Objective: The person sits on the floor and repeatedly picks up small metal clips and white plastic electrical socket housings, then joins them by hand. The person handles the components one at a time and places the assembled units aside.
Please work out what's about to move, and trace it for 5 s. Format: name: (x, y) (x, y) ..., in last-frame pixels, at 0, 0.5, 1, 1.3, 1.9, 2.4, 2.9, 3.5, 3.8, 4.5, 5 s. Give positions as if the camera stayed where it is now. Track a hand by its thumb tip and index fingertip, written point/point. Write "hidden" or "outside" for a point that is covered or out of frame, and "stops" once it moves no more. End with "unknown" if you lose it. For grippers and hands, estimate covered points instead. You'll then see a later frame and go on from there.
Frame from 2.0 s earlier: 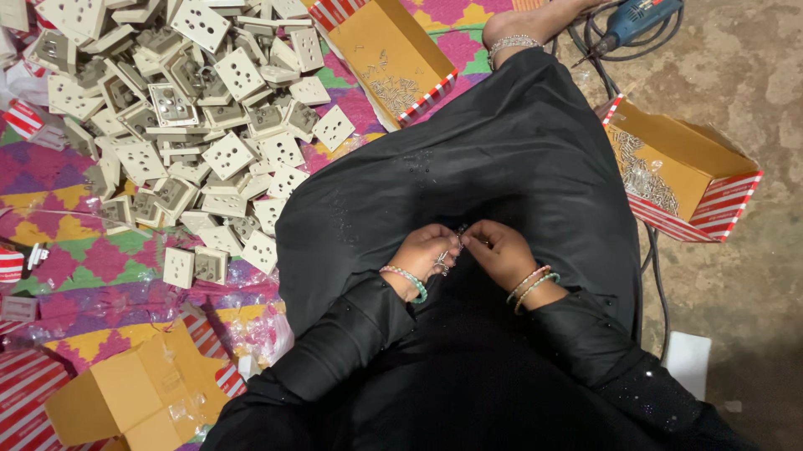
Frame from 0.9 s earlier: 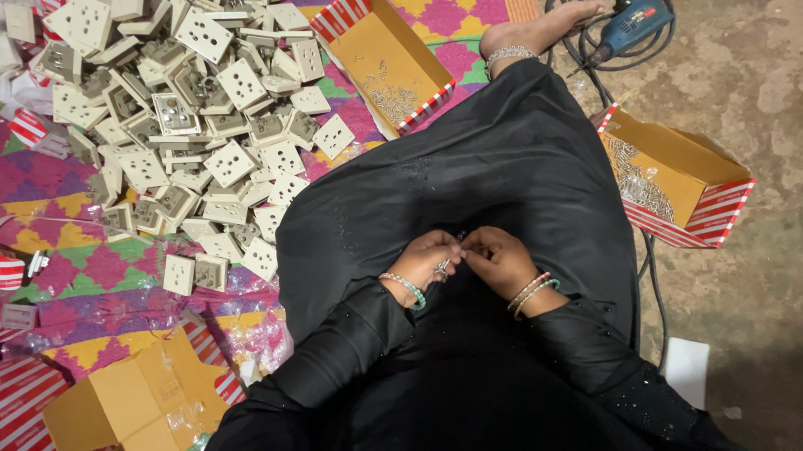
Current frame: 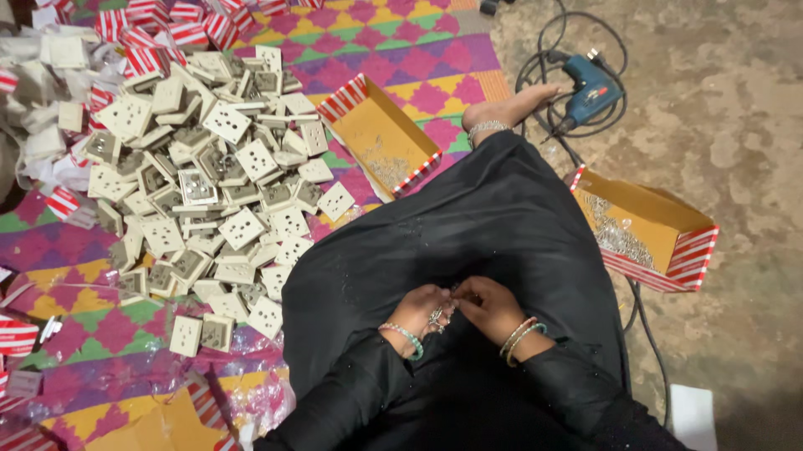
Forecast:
right hand: (458, 304)/(458, 299) (458, 302)/(461, 299) (461, 299)/(464, 298) (457, 307)/(460, 305) (444, 316)/(446, 311) (448, 297)/(448, 295) (450, 295)/(447, 287) (451, 297)/(452, 292) (450, 297)/(449, 294) (457, 293)/(458, 290) (452, 298)/(454, 295)

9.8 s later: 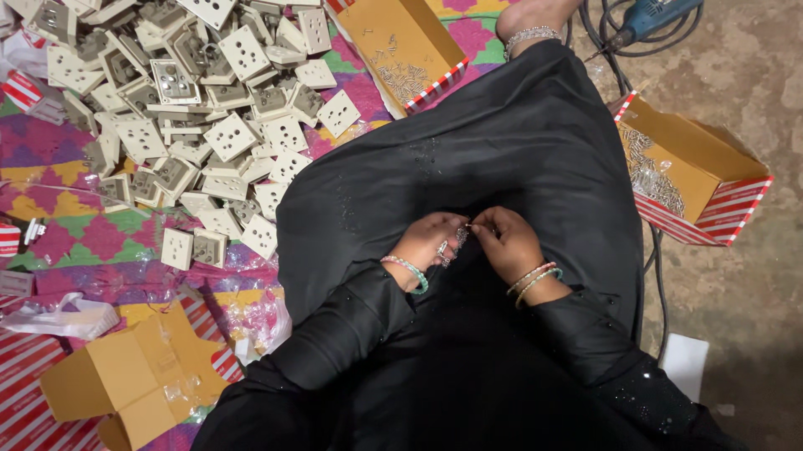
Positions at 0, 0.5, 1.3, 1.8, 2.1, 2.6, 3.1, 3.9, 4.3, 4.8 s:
left hand: (453, 220)/(463, 226) (460, 225)/(459, 241) (454, 216)/(456, 226) (450, 209)/(449, 228) (454, 218)/(454, 230) (453, 223)/(452, 234) (454, 226)/(454, 238) (441, 205)/(455, 227) (441, 206)/(452, 225) (451, 209)/(460, 226)
right hand: (476, 228)/(479, 224) (473, 228)/(477, 225) (473, 225)/(470, 222) (490, 213)/(488, 209) (634, 177)/(623, 174) (653, 111)/(642, 104) (442, 21)/(439, 19) (442, 240)/(440, 237) (450, 232)/(454, 231) (458, 233)/(463, 233)

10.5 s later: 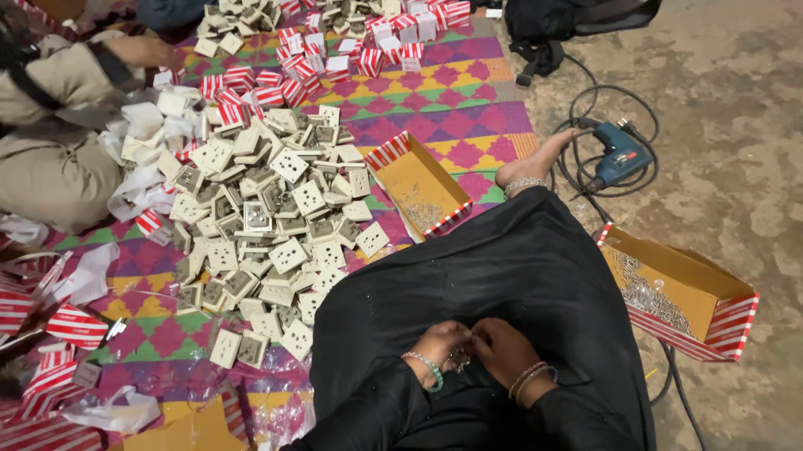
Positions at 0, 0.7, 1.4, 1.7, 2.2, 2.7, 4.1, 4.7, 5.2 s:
right hand: (476, 338)/(475, 336) (479, 340)/(479, 338) (476, 341)/(477, 337) (476, 343)/(478, 338) (476, 342)/(478, 337) (472, 347)/(475, 340) (463, 344)/(466, 347) (460, 348)/(464, 349) (467, 343)/(465, 341)

